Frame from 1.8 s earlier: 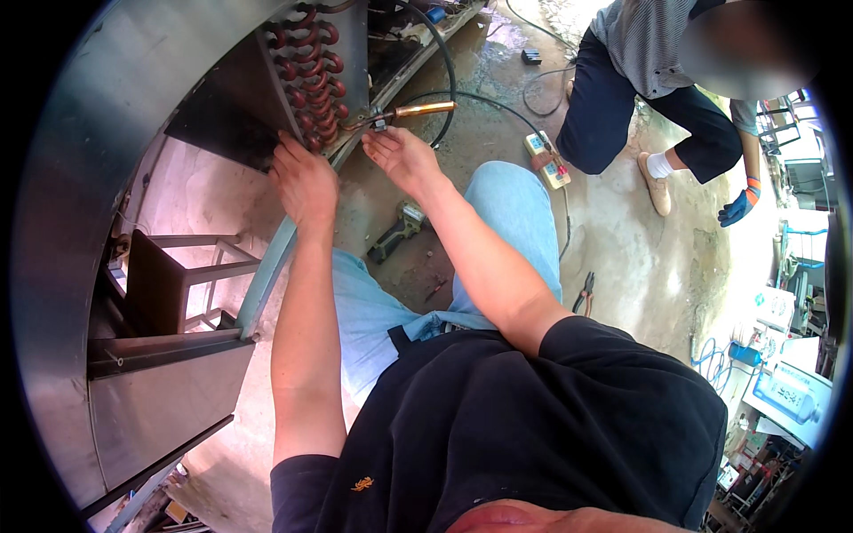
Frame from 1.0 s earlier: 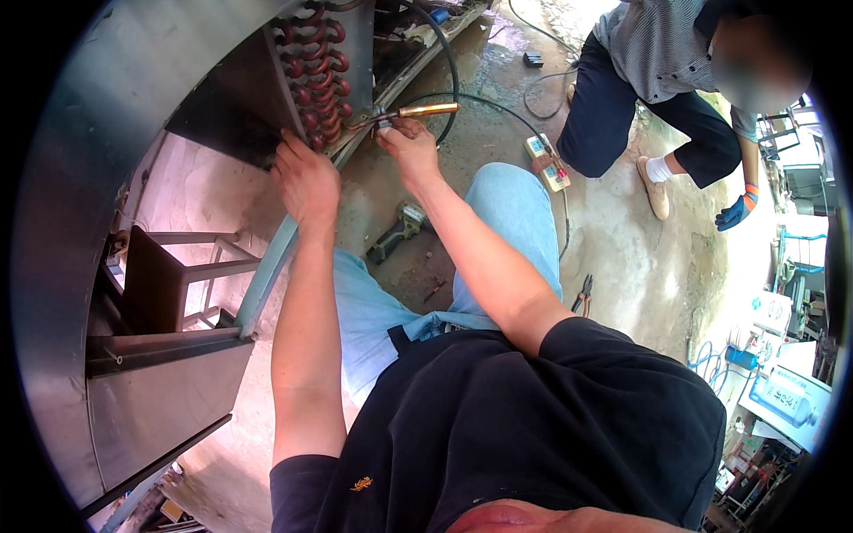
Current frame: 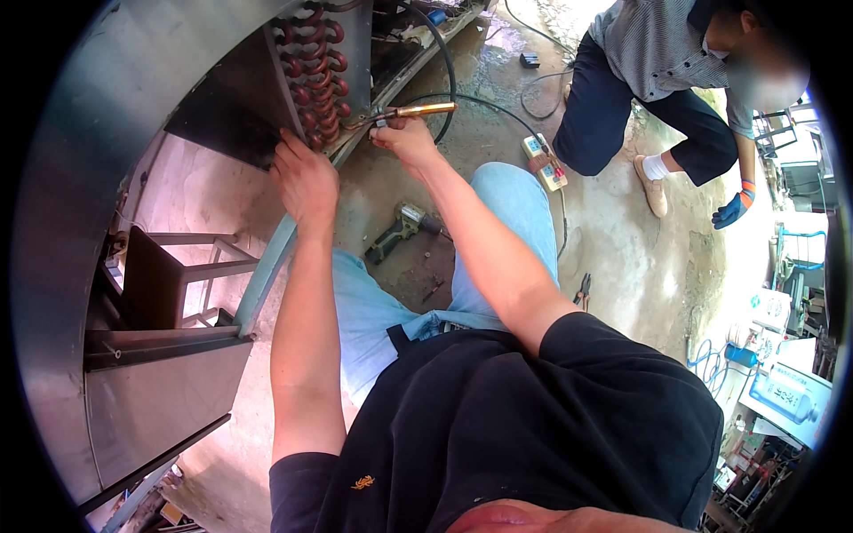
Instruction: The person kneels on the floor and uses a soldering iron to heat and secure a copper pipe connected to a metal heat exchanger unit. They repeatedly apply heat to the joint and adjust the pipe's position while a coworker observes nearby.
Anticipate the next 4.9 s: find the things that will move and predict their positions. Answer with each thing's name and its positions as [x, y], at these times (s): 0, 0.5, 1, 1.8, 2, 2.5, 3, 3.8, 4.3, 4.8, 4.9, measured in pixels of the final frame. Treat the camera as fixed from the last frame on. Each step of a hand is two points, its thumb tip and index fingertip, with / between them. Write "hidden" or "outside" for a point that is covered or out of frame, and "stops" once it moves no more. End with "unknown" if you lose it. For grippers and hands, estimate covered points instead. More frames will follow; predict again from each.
small metal tube cutter: [380, 120] [381, 122] [378, 123] [366, 162] [390, 187] [449, 207] stops
left hand: [310, 151]/[284, 131] [309, 152]/[282, 131] [309, 153]/[282, 132] [309, 153]/[282, 131] [308, 154]/[281, 134] [307, 151]/[284, 131] [308, 150]/[286, 127] [305, 155]/[284, 132] [295, 149]/[272, 128] [295, 148]/[265, 133] [295, 147]/[265, 135]
right hand: [372, 133]/[375, 124] [380, 134]/[371, 124] [373, 132]/[373, 127] [366, 168]/[370, 165] [380, 184]/[388, 173] [387, 120]/[393, 113] [382, 122]/[396, 119] [379, 130]/[387, 119] [622, 154]/[589, 128] [569, 292]/[581, 291] [562, 306]/[577, 303]

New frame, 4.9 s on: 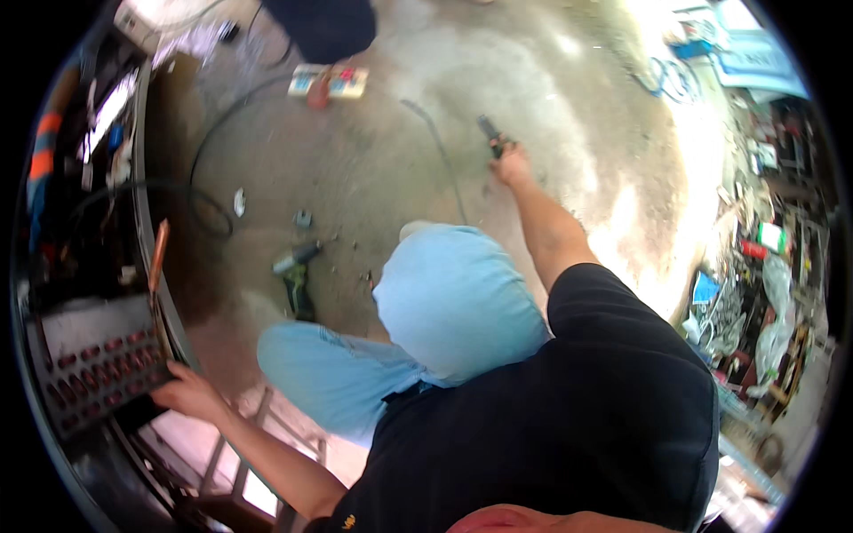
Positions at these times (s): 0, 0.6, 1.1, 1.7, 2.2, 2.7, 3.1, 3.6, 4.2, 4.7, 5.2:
copper filter drier tube: [159, 256] [159, 256] [159, 256] [159, 256] [159, 256] [159, 256] [159, 256] [159, 256] [166, 260] [173, 321] hidden
pliers with black and orange handles: [496, 141] [177, 152] [190, 291] [179, 297] [189, 306] [190, 312] [192, 326] [262, 278] [296, 210] stops
left hand: [167, 363]/[150, 384] [174, 356]/[148, 378] [169, 357]/[146, 372] [169, 354]/[149, 374] [169, 361]/[151, 373] [172, 362]/[152, 374] [173, 359]/[153, 372] [172, 364]/[149, 381] [164, 249]/[173, 230] [218, 242]/[174, 232] [294, 294]/[282, 280]
right hand: [486, 160]/[497, 143] [241, 152]/[282, 142] [213, 297]/[239, 273] [203, 305]/[231, 291] [209, 315]/[217, 316] [207, 323]/[208, 323] [222, 334]/[210, 333] [249, 280]/[247, 282] [239, 208]/[245, 189] [150, 306]/[133, 267] unknown

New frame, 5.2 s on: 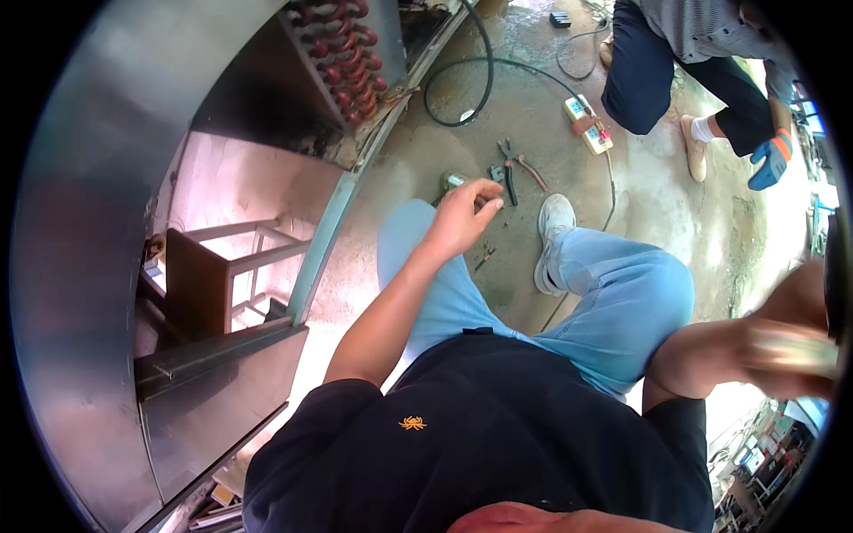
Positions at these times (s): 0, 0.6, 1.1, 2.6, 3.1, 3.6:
copper filter drier tube: [794, 353] [699, 47] [658, 42] [615, 44] [593, 52] [567, 73]
left hand: [500, 203]/[498, 188] [637, 408]/[644, 404] [653, 386]/[659, 374] [635, 419]/[654, 417] [633, 434]/[663, 426] [646, 408]/[670, 402]

